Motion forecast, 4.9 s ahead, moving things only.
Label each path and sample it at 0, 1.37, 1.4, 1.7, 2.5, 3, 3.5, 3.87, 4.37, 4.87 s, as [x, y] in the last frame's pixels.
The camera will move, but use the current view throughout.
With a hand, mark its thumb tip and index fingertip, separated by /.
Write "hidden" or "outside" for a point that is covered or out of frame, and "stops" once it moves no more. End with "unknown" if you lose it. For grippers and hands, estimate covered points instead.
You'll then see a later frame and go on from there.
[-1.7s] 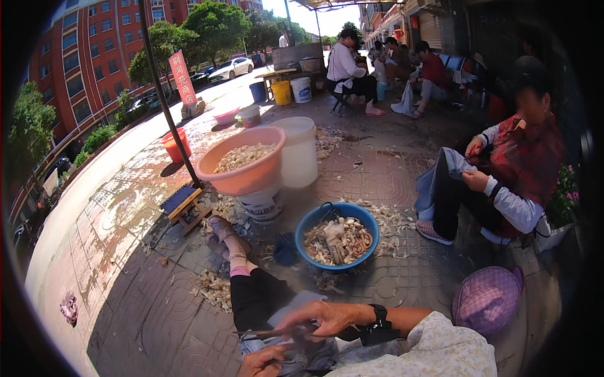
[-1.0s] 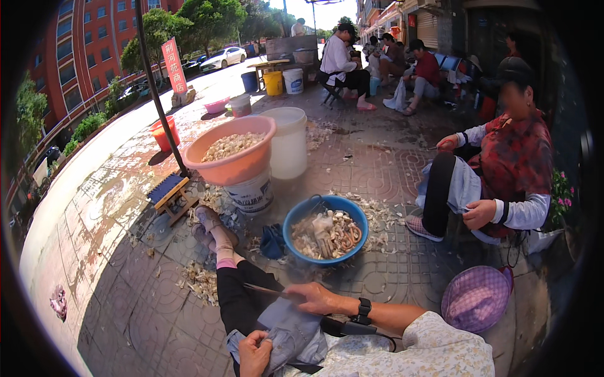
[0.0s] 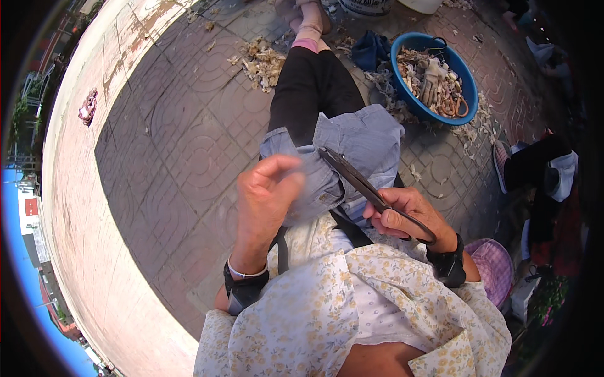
large dark metal scissors: [376, 199] [364, 221] [364, 221] [353, 209] [342, 210] [347, 203] [346, 206] [351, 211] [361, 217] [363, 213]
light blue denim garment: [340, 162] [334, 169] [334, 168] [345, 160] [354, 159] [362, 151] [345, 162] [345, 158] [342, 163] [339, 160]
left hand: [300, 178]/[302, 168] [296, 181]/[298, 173] [296, 182]/[297, 174] [299, 177]/[299, 169] [280, 173]/[281, 166] [292, 163]/[294, 158] [291, 173]/[295, 165] [292, 173]/[291, 172] [302, 172]/[305, 166] [296, 173]/[296, 167]
right hand: [383, 219]/[370, 219] [378, 230]/[362, 244] [378, 231]/[362, 245] [368, 234]/[356, 237] [348, 233]/[345, 232] [351, 221]/[348, 215] [347, 231]/[350, 222] [353, 237]/[352, 222] [376, 239]/[359, 235] [378, 234]/[362, 236]

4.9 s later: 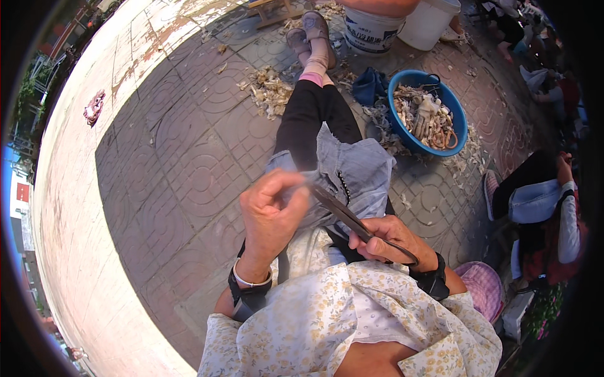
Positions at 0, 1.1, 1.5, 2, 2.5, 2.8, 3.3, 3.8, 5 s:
left hand: [302, 189]/[303, 184] [300, 197]/[301, 192] [301, 193]/[302, 190] [335, 222]/[334, 215] [295, 198]/[299, 187] [296, 197]/[300, 186] [296, 201]/[298, 189] [294, 202]/[295, 194] [289, 191]/[288, 179]

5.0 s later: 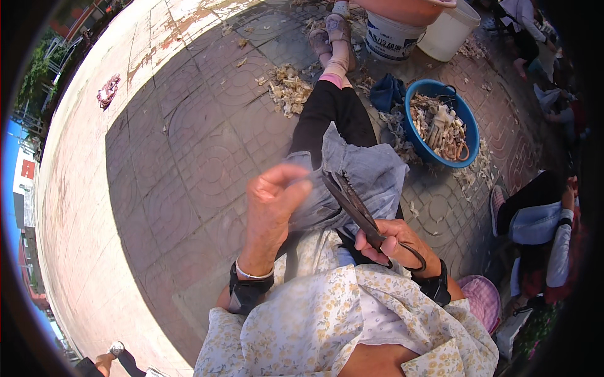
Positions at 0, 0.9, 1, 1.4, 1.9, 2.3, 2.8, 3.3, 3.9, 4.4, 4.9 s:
large dark metal scissors: [370, 228] [363, 231] [363, 231] [371, 216] [366, 232] [361, 223] [364, 219] [362, 218] [365, 222] [374, 232] [369, 231]
left hand: [308, 187]/[308, 174] [307, 191]/[311, 180] [307, 189]/[312, 180] [337, 210]/[341, 202] [318, 196]/[320, 185] [315, 187]/[318, 180] [324, 186]/[324, 179] [324, 189]/[325, 183] [324, 189]/[326, 183] [323, 195]/[323, 184] [319, 195]/[320, 185]
right hand: [390, 242]/[364, 249] [382, 242]/[359, 254] [382, 241]/[360, 254] [385, 232]/[363, 238] [380, 247]/[365, 256] [372, 232]/[361, 249] [372, 225]/[360, 243] [372, 223]/[357, 244] [376, 232]/[359, 244] [391, 241]/[366, 251] [384, 242]/[367, 252]

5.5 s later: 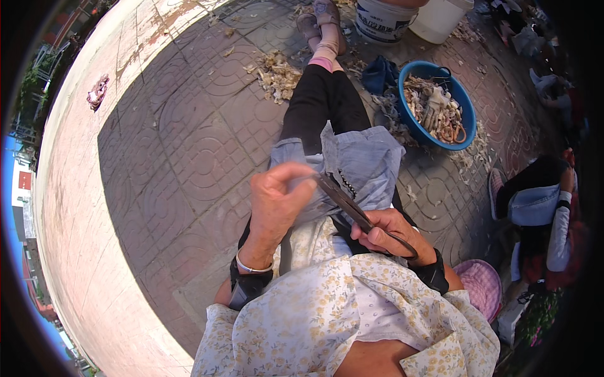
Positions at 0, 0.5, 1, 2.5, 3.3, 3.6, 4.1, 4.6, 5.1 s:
large dark metal scissors: [361, 220] [380, 190] [364, 218] [358, 218] stops
left hand: [310, 182]/[314, 175] [335, 200]/[337, 194] [304, 179]/[304, 168] [311, 179]/[310, 174] [301, 184]/[301, 172] stops
right hand: [370, 233]/[361, 242] [391, 203]/[367, 216] [381, 231]/[361, 238] [360, 235]/[361, 240] [380, 232]/[361, 241] [376, 233]/[360, 243] stops

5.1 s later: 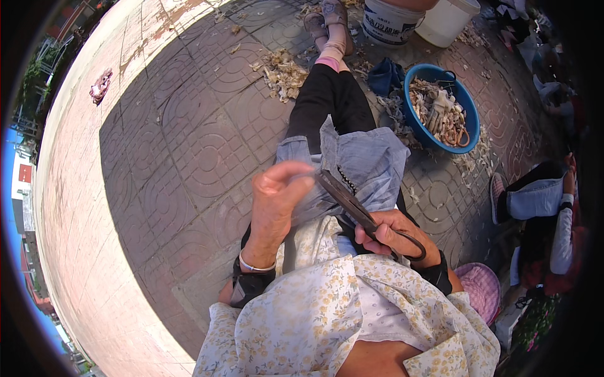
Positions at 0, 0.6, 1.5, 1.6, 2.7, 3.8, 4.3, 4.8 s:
large dark metal scissors: [367, 221] [368, 221] [382, 219] [379, 224] [368, 222] [360, 219] [362, 224] [354, 218]
light blue denim garment: [347, 168] [347, 167] [343, 180] [342, 182] [346, 176] [356, 174] [350, 172] [354, 169]
left hand: [310, 184]/[311, 171] [311, 181]/[314, 175] [303, 183]/[304, 171] [302, 185]/[304, 172] [308, 185]/[313, 172] [297, 183]/[299, 169] [293, 180]/[298, 171] [300, 182]/[303, 170]
right hand: [384, 228]/[365, 244] [386, 227]/[365, 245] [405, 228]/[377, 232] [400, 234]/[374, 239] [385, 233]/[367, 246] [372, 236]/[363, 249] [381, 238]/[373, 253] [362, 233]/[346, 244]

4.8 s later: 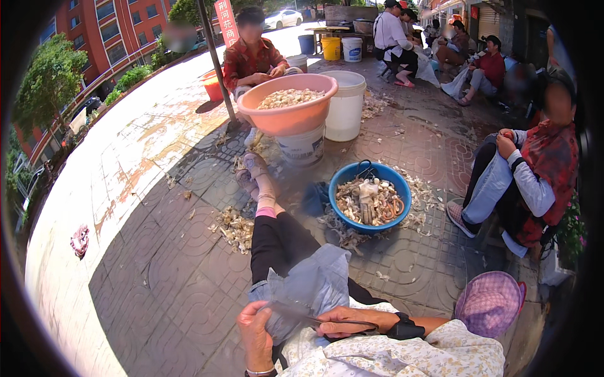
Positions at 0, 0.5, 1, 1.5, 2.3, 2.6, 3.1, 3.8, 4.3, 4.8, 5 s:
large dark metal scissors: [314, 320] [315, 320] [320, 315] [325, 305] [308, 297] [310, 293] [310, 289] [311, 285] stops
left hand: [269, 312]/[267, 303] [270, 310]/[269, 302] [274, 301]/[273, 295] [275, 286]/[280, 280] [279, 272]/[285, 272] [283, 272]/[287, 269] [289, 274]/[291, 271] stops
right hand: [321, 327]/[320, 339] [321, 328]/[323, 338] [325, 324]/[331, 334] [327, 312]/[330, 326] [302, 305]/[306, 309] [304, 300]/[313, 307] [307, 294]/[312, 304] [308, 289]/[314, 301] stops

